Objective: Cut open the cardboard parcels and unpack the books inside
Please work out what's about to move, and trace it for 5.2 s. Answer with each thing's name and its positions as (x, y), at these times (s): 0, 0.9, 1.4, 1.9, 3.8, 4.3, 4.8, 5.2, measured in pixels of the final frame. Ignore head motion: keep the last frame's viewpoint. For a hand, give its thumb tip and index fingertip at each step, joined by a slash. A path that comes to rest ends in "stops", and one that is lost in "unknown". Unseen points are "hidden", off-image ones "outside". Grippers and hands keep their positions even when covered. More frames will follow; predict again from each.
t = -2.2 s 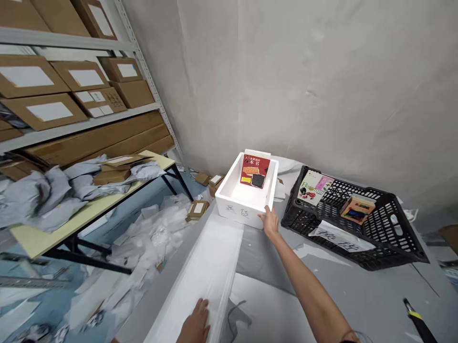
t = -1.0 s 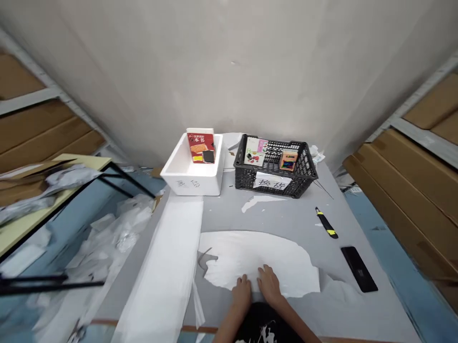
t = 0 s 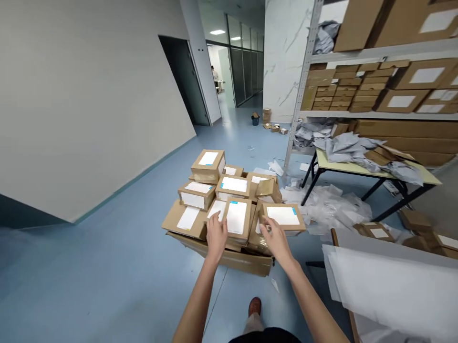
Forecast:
cardboard parcel with white label: (208, 165) (208, 165) (208, 165) (197, 125) (320, 213) hidden hidden hidden
cardboard parcel with white label: (283, 217) (283, 217) (283, 217) (283, 217) (299, 247) outside outside outside
left hand: (226, 219)/(223, 211) (188, 172)/(185, 170) unknown
right hand: (263, 225)/(262, 217) (225, 185)/(232, 177) (211, 172)/(219, 170) (207, 155)/(217, 139) (347, 246)/(344, 235) unknown

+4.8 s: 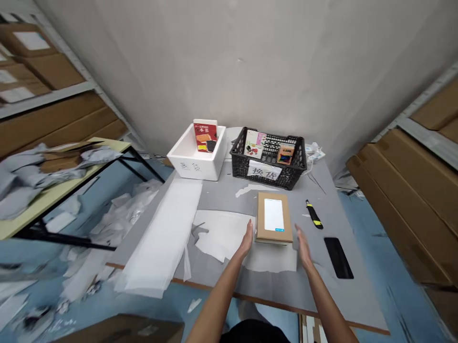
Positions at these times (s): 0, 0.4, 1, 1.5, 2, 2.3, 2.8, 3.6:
small taped cardboard parcel: hidden hidden hidden hidden hidden hidden (109, 330) (218, 236)
left hand: (249, 223)/(249, 219) (155, 297)/(160, 279) unknown
right hand: (299, 230)/(292, 225) (185, 260)/(183, 252) outside outside outside unknown

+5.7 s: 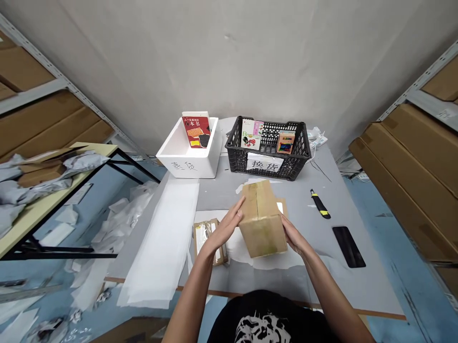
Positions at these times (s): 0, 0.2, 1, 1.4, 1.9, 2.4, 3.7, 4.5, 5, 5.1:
cardboard parcel with white label: (261, 219) (258, 221) (242, 242) (242, 243) (242, 243) (242, 243) (242, 244) (243, 243) (251, 232) (250, 218)
smartphone: (348, 246) (348, 246) (348, 246) (348, 246) (340, 231) (337, 230) (333, 228) (336, 231) stops
left hand: (244, 212)/(246, 198) (259, 232)/(246, 206) (238, 229)/(227, 225) (238, 228)/(226, 224) (239, 227)/(227, 224) (239, 226)/(226, 224) (238, 227)/(225, 225) (237, 229)/(225, 225) (244, 233)/(238, 222) (246, 244)/(239, 229)

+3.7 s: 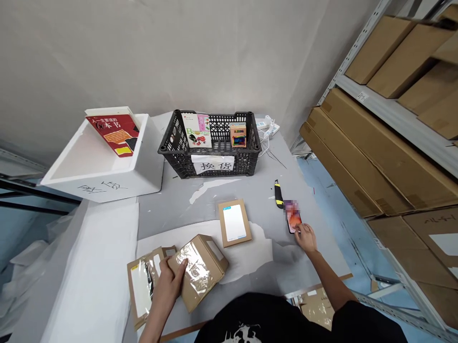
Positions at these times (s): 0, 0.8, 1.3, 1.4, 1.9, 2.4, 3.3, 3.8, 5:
cardboard parcel with white label: (198, 272) (199, 270) (199, 261) (193, 247) (186, 261) (188, 239) (197, 245) (179, 256) (193, 226)
left hand: (185, 258)/(172, 256) (185, 260)/(172, 256) (182, 275)/(177, 258) (180, 296)/(172, 274) (114, 303)/(144, 275) (132, 242)/(152, 240) (148, 250)/(165, 243) (175, 251)/(129, 237) (213, 218)/(211, 212)
right hand: (297, 228)/(294, 226) (276, 240)/(270, 238) (218, 275)/(214, 260) (219, 279)/(214, 256) outside/(153, 304) (152, 208)/(161, 215) (195, 185)/(191, 199) unknown

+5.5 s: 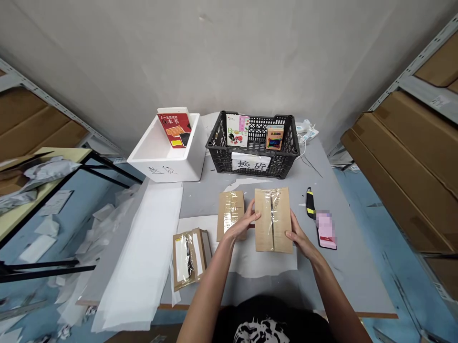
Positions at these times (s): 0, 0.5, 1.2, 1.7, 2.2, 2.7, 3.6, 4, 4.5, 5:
cardboard parcel with white label: (273, 219) (282, 221) (283, 225) (284, 222) (282, 227) (282, 212) (275, 219) stops
small taped cardboard parcel: (190, 257) (190, 257) (190, 257) (190, 257) (190, 257) (190, 257) (190, 257) (190, 260) (174, 252) (163, 239)
left hand: (261, 211)/(259, 198) (266, 242)/(266, 211) (257, 234)/(261, 233) (258, 205)/(256, 196) (261, 209)/(257, 194) (273, 239)/(264, 202) (232, 248)/(231, 235) (182, 260)/(180, 253) (156, 261)/(164, 246) (129, 268)/(151, 263)
right hand: (287, 230)/(287, 206) (304, 206)/(280, 215) (299, 220)/(284, 216) (302, 226)/(289, 207) (304, 235)/(291, 207) (306, 216)/(286, 211) (285, 226)/(286, 217) (197, 266)/(202, 250) (188, 249)/(195, 238) (190, 233)/(187, 226)

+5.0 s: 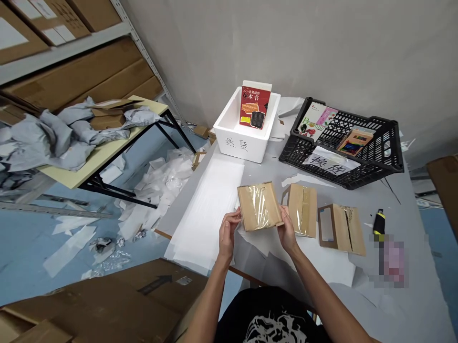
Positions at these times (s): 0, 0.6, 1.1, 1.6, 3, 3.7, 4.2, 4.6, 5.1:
small taped cardboard parcel: (259, 207) (255, 207) (256, 209) (258, 203) (263, 228) (269, 230) (265, 230) (261, 226) (262, 224)
black and yellow utility knife: (379, 224) (379, 224) (379, 224) (379, 224) (378, 217) (375, 217) (302, 227) (267, 226) (270, 228)
left hand: (227, 220)/(240, 224) (233, 229)/(235, 212) (234, 219)/(233, 203) (234, 215)/(242, 209) (250, 230)/(240, 219) (259, 229)/(250, 219) stops
right hand: (282, 211)/(271, 202) (283, 213)/(273, 199) (274, 225)/(277, 202) (280, 213)/(275, 207) (374, 226)/(372, 224) (380, 215)/(392, 216) (315, 240)/(311, 236) (271, 233)/(267, 220) (271, 240)/(267, 224)

